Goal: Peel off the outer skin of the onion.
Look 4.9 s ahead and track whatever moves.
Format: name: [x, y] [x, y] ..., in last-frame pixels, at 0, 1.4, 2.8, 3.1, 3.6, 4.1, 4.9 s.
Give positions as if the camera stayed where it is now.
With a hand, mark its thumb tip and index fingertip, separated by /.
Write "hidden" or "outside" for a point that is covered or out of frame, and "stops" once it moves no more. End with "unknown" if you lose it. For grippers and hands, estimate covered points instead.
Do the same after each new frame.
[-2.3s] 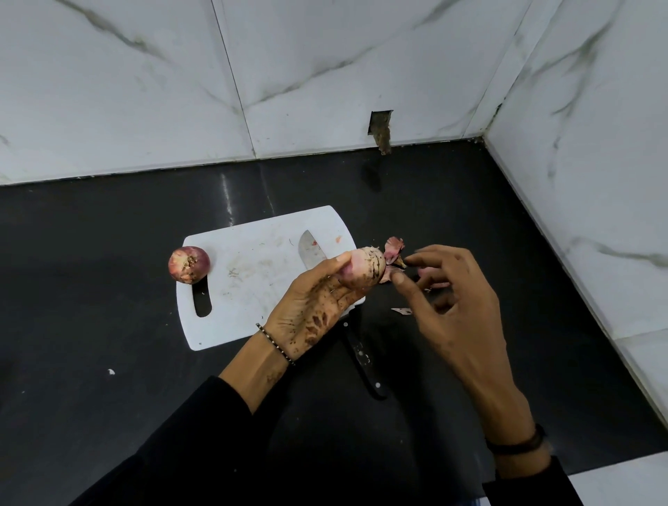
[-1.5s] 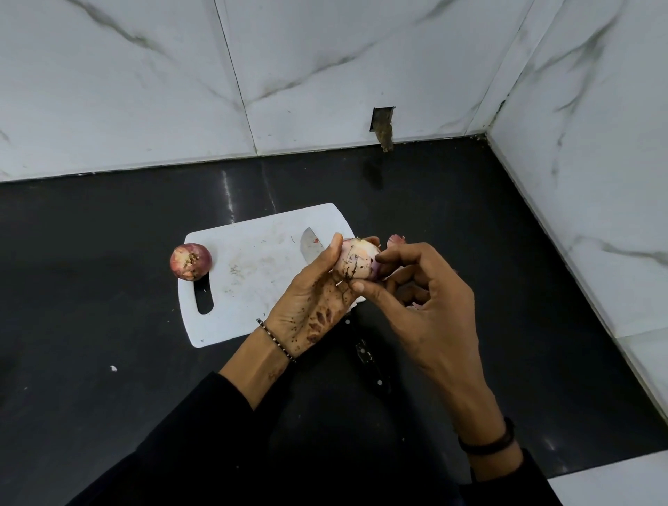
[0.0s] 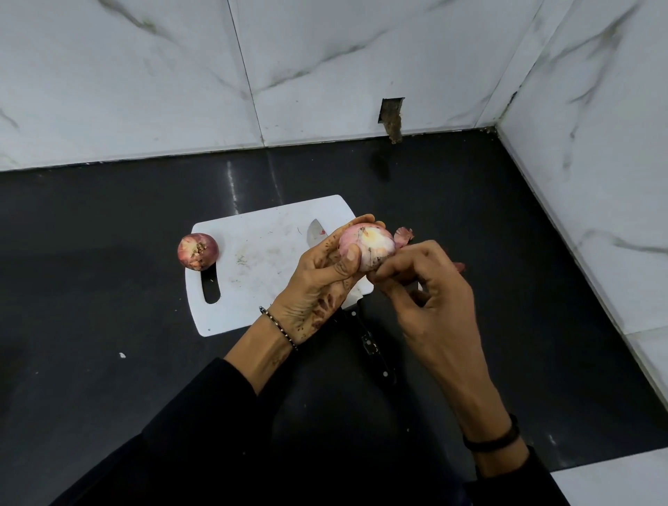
partly peeled red onion: [366, 247] [372, 250] [375, 259] [377, 262] [372, 260] [384, 265] [382, 276]
left hand: [363, 243]/[376, 223] [371, 248]/[378, 222] [369, 246]/[382, 247] [365, 245]/[382, 248] [364, 240]/[382, 251] [382, 257]/[384, 254] [363, 253]/[384, 265]
right hand: [373, 281]/[375, 274] [374, 281]/[397, 259] [369, 286]/[392, 282] [373, 289]/[404, 257] [396, 288]/[395, 277] [434, 260]/[422, 240] [433, 241]/[416, 238]

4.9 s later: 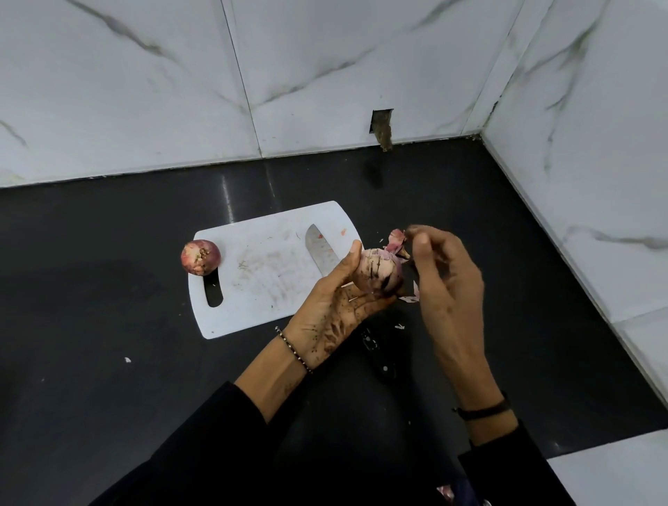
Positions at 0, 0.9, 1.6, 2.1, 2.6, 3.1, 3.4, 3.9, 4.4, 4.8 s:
partly peeled red onion: [378, 271] [380, 258] [387, 256] [384, 256] [385, 255] [381, 254] [381, 250] [375, 252] [368, 247] [367, 246]
left hand: [360, 249]/[380, 262] [370, 238]/[391, 256] [385, 235]/[397, 253] [381, 232]/[393, 258] [378, 235]/[391, 252] [378, 231]/[389, 250] [369, 232]/[387, 249] [365, 229]/[387, 245] [350, 227]/[382, 250] [347, 228]/[378, 251]
right hand: [425, 235]/[408, 234] [379, 284]/[396, 255] [382, 282]/[407, 258] [379, 278]/[405, 269] [383, 275]/[399, 259] [381, 276]/[403, 254] [380, 271]/[394, 264] [398, 263]/[397, 252] [409, 275]/[408, 264] [415, 266]/[410, 253]

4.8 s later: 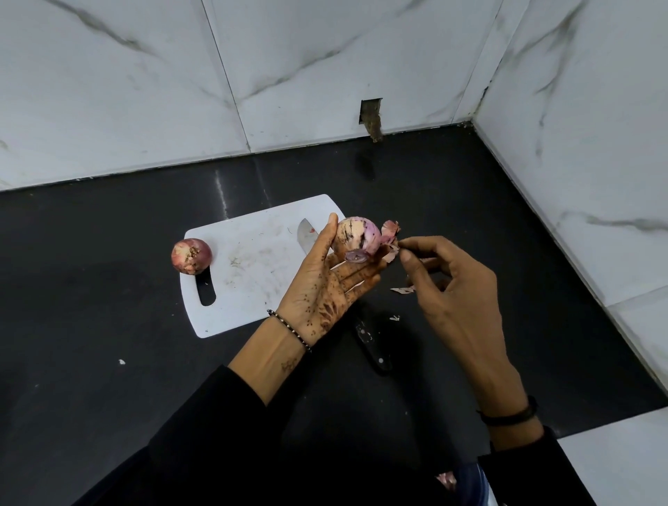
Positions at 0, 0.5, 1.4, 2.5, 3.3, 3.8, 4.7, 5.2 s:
partly peeled red onion: [358, 239] [365, 239] [368, 252] [369, 255] [364, 247] [362, 247] [354, 258] [364, 258]
left hand: [337, 221]/[369, 243] [352, 221]/[374, 239] [372, 218]/[379, 261] [376, 224]/[378, 267] [359, 220]/[376, 245] [350, 224]/[381, 257] [346, 234]/[369, 259] [357, 238]/[363, 247]
right hand: [405, 257]/[401, 244] [379, 262]/[388, 250] [371, 281]/[376, 258] [378, 276]/[378, 261] [386, 265]/[386, 260] [388, 262]/[383, 266] [417, 252]/[412, 263] [412, 252]/[412, 249]

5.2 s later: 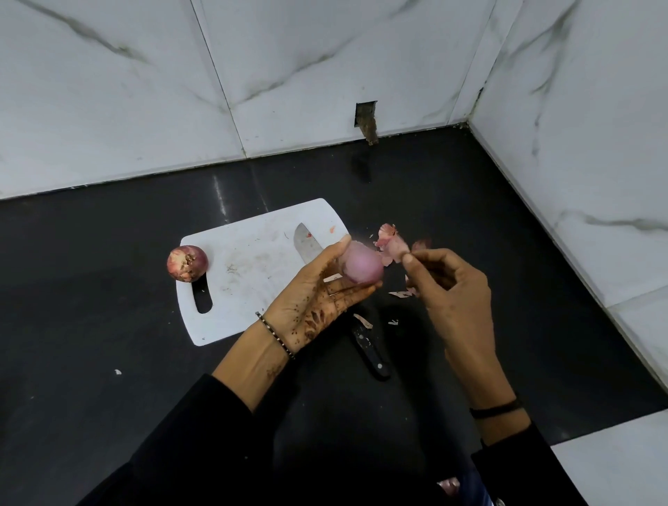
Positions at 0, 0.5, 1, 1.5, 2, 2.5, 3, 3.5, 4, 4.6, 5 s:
partly peeled red onion: [360, 263] [371, 282] [389, 291] [376, 292] [366, 293] [350, 268] [350, 267] [349, 262] [345, 260] [358, 266] [356, 277]
left hand: [353, 243]/[359, 252] [382, 273]/[393, 282] [380, 268]/[389, 273] [368, 265]/[387, 272] [363, 262]/[373, 285] [345, 240]/[365, 261] [359, 236]/[361, 255] [355, 232]/[360, 255] [342, 228]/[363, 265] [358, 239]/[371, 259] [353, 250]/[369, 268]
right hand: [409, 256]/[409, 254] [401, 219]/[377, 211] [432, 206]/[380, 228] [376, 226]/[380, 213] [400, 213]/[386, 236] [365, 274]/[377, 252] [348, 293]/[363, 263] [349, 283]/[367, 255] [370, 285]/[372, 282] [377, 237]/[374, 214] unknown

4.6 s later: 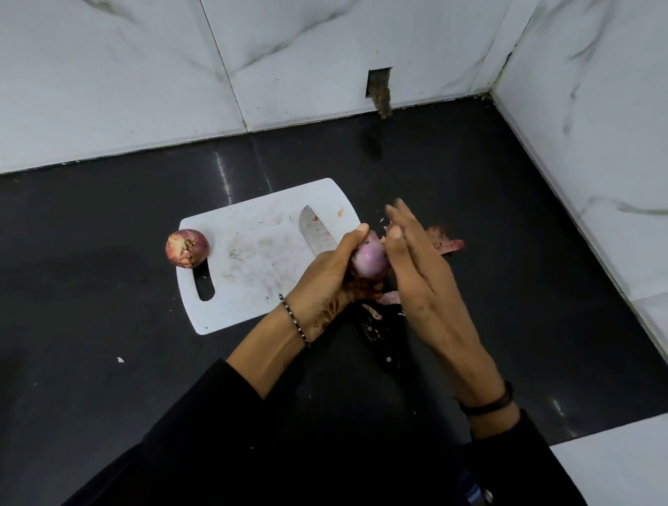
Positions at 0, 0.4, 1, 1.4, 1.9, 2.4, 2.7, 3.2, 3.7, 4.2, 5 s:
partly peeled red onion: [369, 258] [367, 269] [366, 278] [365, 276] [363, 279] [358, 265] [356, 258] [360, 269] [361, 258] [348, 256] [358, 260]
left hand: [370, 228]/[383, 249] [365, 240]/[381, 259] [369, 243]/[377, 265] [367, 239]/[377, 256] [367, 245]/[374, 270] [352, 233]/[371, 248] [357, 225]/[365, 230] [371, 231]/[379, 255] [364, 223]/[373, 250] [334, 218]/[377, 272] [357, 223]/[372, 266]

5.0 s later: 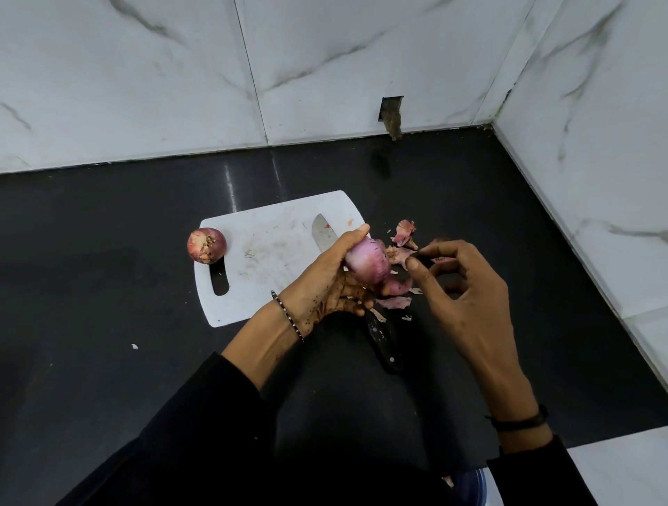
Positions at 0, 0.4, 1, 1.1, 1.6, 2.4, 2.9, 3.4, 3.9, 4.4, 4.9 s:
partly peeled red onion: [367, 261] [374, 259] [382, 252] [386, 251] [382, 248] [375, 255] [369, 251] [374, 253] [366, 256] [384, 280] [375, 273]
left hand: [370, 225]/[379, 269] [379, 226]/[386, 255] [381, 219]/[400, 262] [384, 217]/[405, 260] [379, 211]/[398, 250] [374, 217]/[384, 271] [357, 213]/[383, 264] [367, 216]/[390, 252] [373, 242]/[392, 247] [375, 252]/[392, 262] [393, 273]/[387, 260]
right hand: [411, 265]/[420, 252] [370, 282]/[392, 250] [380, 276]/[393, 274] [381, 274]/[403, 268] [393, 260]/[401, 237] [388, 279]/[395, 272] [393, 293]/[403, 283] [404, 246]/[400, 215] [396, 189]/[388, 188] [453, 177]/[419, 184] [404, 192]/[384, 229]

